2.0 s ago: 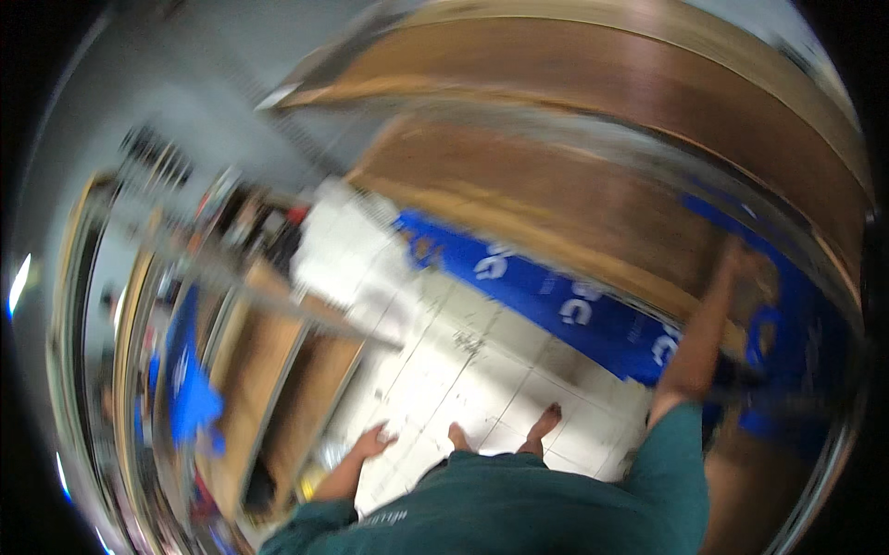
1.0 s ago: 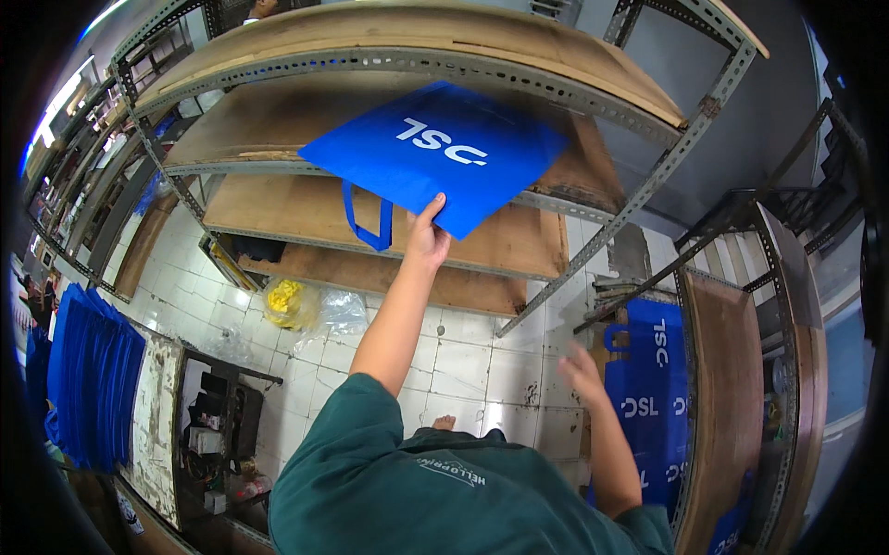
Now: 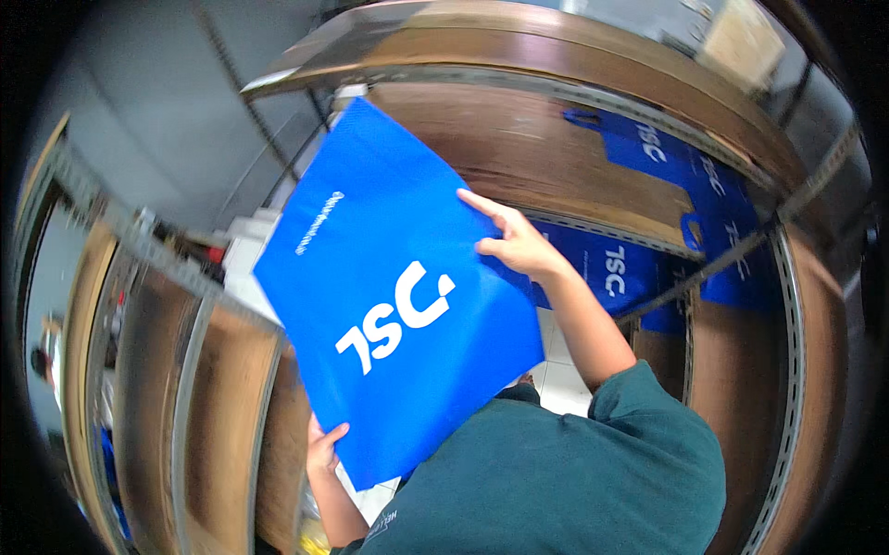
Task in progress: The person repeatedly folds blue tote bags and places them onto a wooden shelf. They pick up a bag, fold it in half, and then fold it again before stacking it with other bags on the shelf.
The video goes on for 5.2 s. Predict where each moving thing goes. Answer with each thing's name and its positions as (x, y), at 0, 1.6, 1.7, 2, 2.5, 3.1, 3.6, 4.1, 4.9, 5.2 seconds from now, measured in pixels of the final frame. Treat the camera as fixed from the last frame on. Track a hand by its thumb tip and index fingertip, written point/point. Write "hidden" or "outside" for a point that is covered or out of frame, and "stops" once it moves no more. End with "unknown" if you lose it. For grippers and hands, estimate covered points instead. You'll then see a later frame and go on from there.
blue DSL tote bag: (396, 298) (578, 226) (574, 223) (569, 223) (575, 222) (582, 219) (587, 219) (575, 205) stops
left hand: (358, 422)/(338, 392) (549, 145)/(561, 149) (547, 143)/(560, 147) (539, 157)/(551, 157) (543, 157)/(556, 156) (555, 154)/(564, 153) (555, 155)/(566, 148) (471, 236)/(469, 217) (350, 379)/(350, 391) (248, 334)/(265, 328)
right hand: (494, 247)/(470, 193) (603, 258)/(643, 254) (603, 257)/(643, 254) (588, 262)/(627, 264) (588, 270)/(610, 276) (600, 271)/(613, 274) (592, 280)/(608, 281) (511, 399)/(523, 395) (557, 299)/(559, 297) (485, 307)/(484, 301)

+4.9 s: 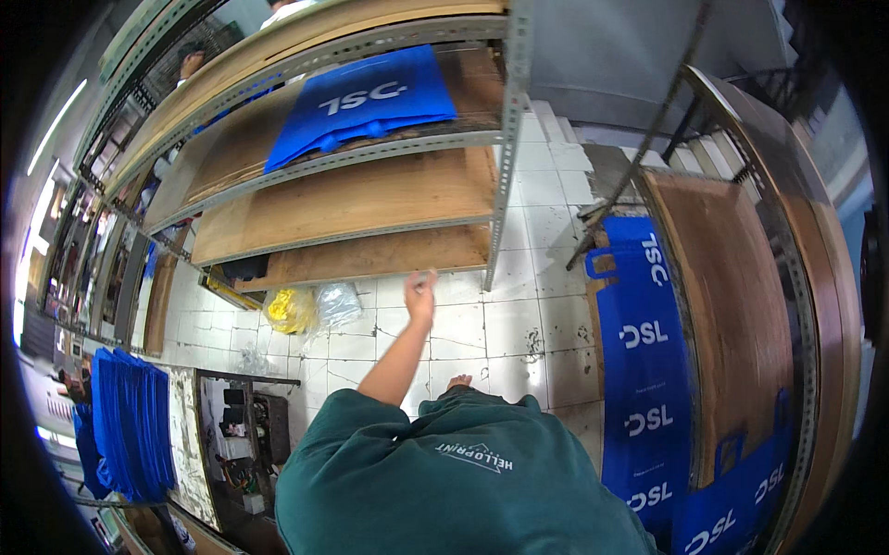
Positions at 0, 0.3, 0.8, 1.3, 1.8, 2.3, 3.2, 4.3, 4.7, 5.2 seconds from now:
blue DSL tote bag: (364, 103) (364, 103) (354, 100) (338, 210) (374, 317) (632, 328) (762, 393) (776, 419) (768, 424) (769, 414)
left hand: (434, 273)/(421, 274) (441, 138)/(456, 156) (414, 100)/(423, 109) (319, 314)/(315, 283) (330, 340)/(334, 291) (515, 389)/(541, 359) (764, 335)/(759, 336) (748, 331)/(750, 327) (746, 330)/(748, 324) (685, 377)/(694, 364)
right hand: (574, 467)/(576, 467) (555, 400)/(560, 393) (529, 414)/(534, 403) (512, 215)/(531, 207) (508, 286)/(508, 259) (709, 303)/(727, 270) (770, 454)/(773, 473) (751, 463)/(750, 461) (750, 463)/(747, 465) (707, 447)/(719, 444)

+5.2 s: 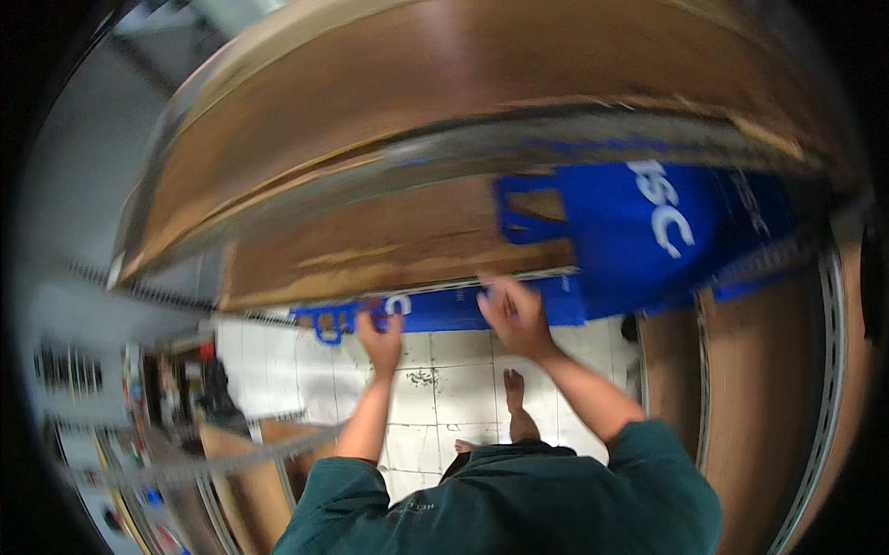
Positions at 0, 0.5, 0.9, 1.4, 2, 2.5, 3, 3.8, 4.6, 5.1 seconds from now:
blue DSL tote bag: (486, 114) (463, 121) stops
blue DSL tote bag: hidden outside outside outside outside outside outside (483, 241) (492, 231) (503, 228)
left hand: (395, 314)/(379, 301) (325, 505)/(323, 507) outside (225, 548)/outside outside outside outside (381, 304)/(359, 249) (393, 288)/(377, 247) (398, 289)/(382, 248)
right hand: (482, 303)/(482, 275) (528, 352)/(530, 342) (425, 391)/(416, 381) (478, 392)/(475, 374) (351, 477)/(351, 466) (262, 512)/(261, 505) (391, 479)/(356, 460) (656, 285)/(660, 247) (638, 277)/(642, 258) (643, 277)/(649, 261)

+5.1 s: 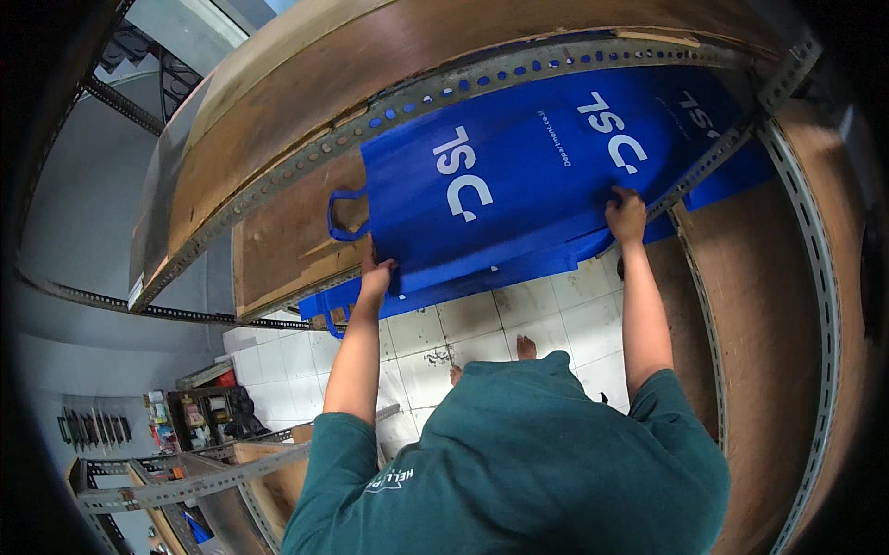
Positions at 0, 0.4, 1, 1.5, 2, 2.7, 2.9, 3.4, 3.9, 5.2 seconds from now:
blue DSL tote bag: hidden hidden hidden outside outside outside outside outside (358, 517) (345, 412)
left hand: (391, 266)/(370, 233) (389, 265)/(367, 234) (397, 264)/(363, 247) (415, 403)/(384, 395) (348, 488)/(360, 497) outside outside outside outside (301, 514)/(293, 492)
right hand: (613, 203)/(615, 188) (613, 202)/(613, 188) (609, 199)/(614, 185) (540, 266)/(538, 254) (515, 328)/(502, 315) (379, 431)/(373, 421) (301, 504)/(313, 492) (302, 538)/(292, 536) (393, 416)/(379, 411) (367, 292)/(329, 283)

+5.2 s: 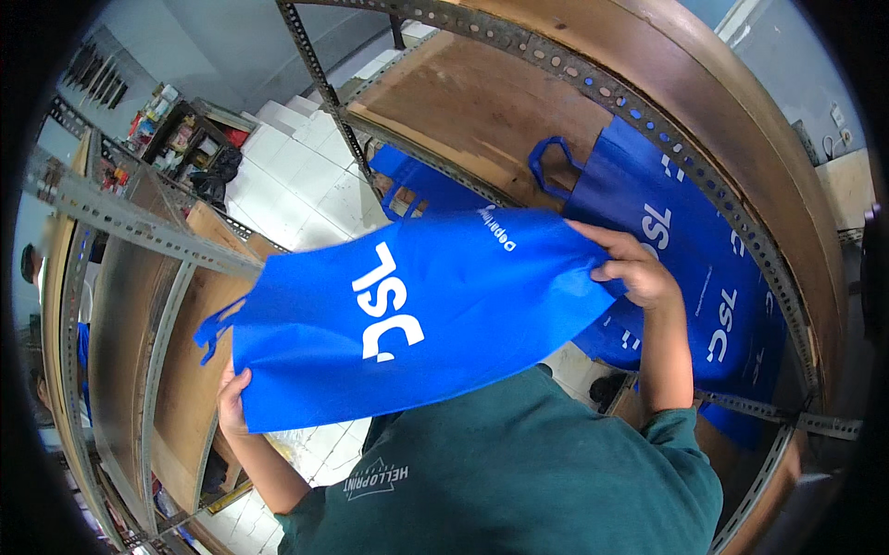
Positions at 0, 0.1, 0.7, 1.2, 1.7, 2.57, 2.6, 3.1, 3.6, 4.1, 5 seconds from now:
blue DSL tote bag: (410, 316) (410, 294) (453, 183) (454, 191) (481, 220) (532, 156) (533, 154) (560, 124) (586, 121) (591, 121) (576, 108)
left hand: (249, 372)/(251, 333) (239, 351)/(243, 311) (305, 250)/(320, 234) (310, 267)/(323, 227) (356, 264)/(370, 244) (387, 139)/(392, 111) (393, 140)/(397, 115) (481, 76)/(479, 62) (492, 70)/(490, 60) (478, 81)/(478, 72) (490, 103)/(484, 89)
right hand: (606, 281)/(566, 226) (621, 276)/(590, 219) (581, 296)/(583, 239) (585, 271)/(571, 203) (600, 297)/(598, 255) (655, 224)/(671, 185) (651, 227)/(666, 191) (643, 172)/(653, 167) (648, 172)/(653, 170) (641, 176)/(645, 174) (620, 174)/(630, 171)

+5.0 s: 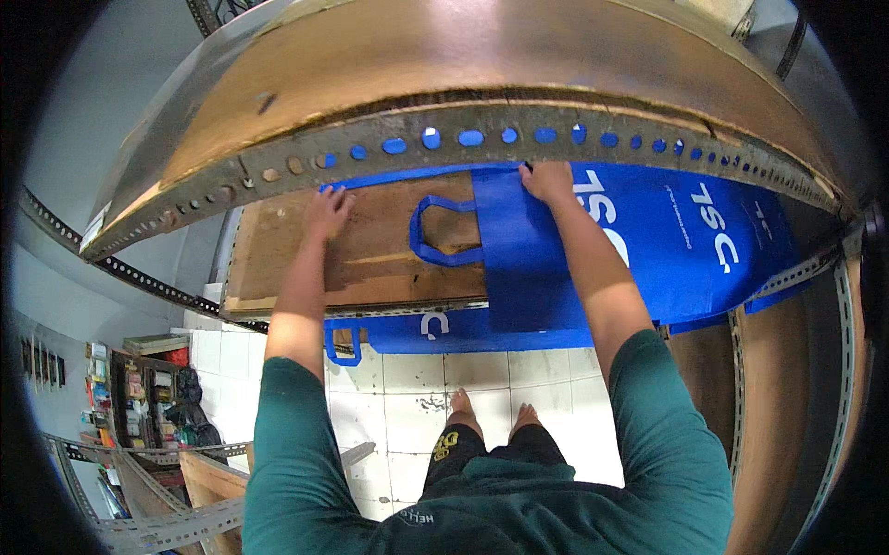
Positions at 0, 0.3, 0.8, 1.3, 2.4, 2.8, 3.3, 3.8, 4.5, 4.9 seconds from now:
blue DSL tote bag: hidden hidden outside outside outside outside (469, 486) (411, 258) (425, 257) (432, 254)
left hand: (351, 200)/(338, 189) (368, 196)/(346, 180) (413, 479)/(402, 480) unknown
right hand: (522, 174)/(529, 162) (527, 167)/(539, 140) (472, 437)/(454, 425) (435, 420)/(429, 402) outside (608, 457)/(517, 429) (743, 351)/(713, 291) (593, 281)/(591, 247) (576, 283)/(581, 267) (583, 287)/(586, 272)

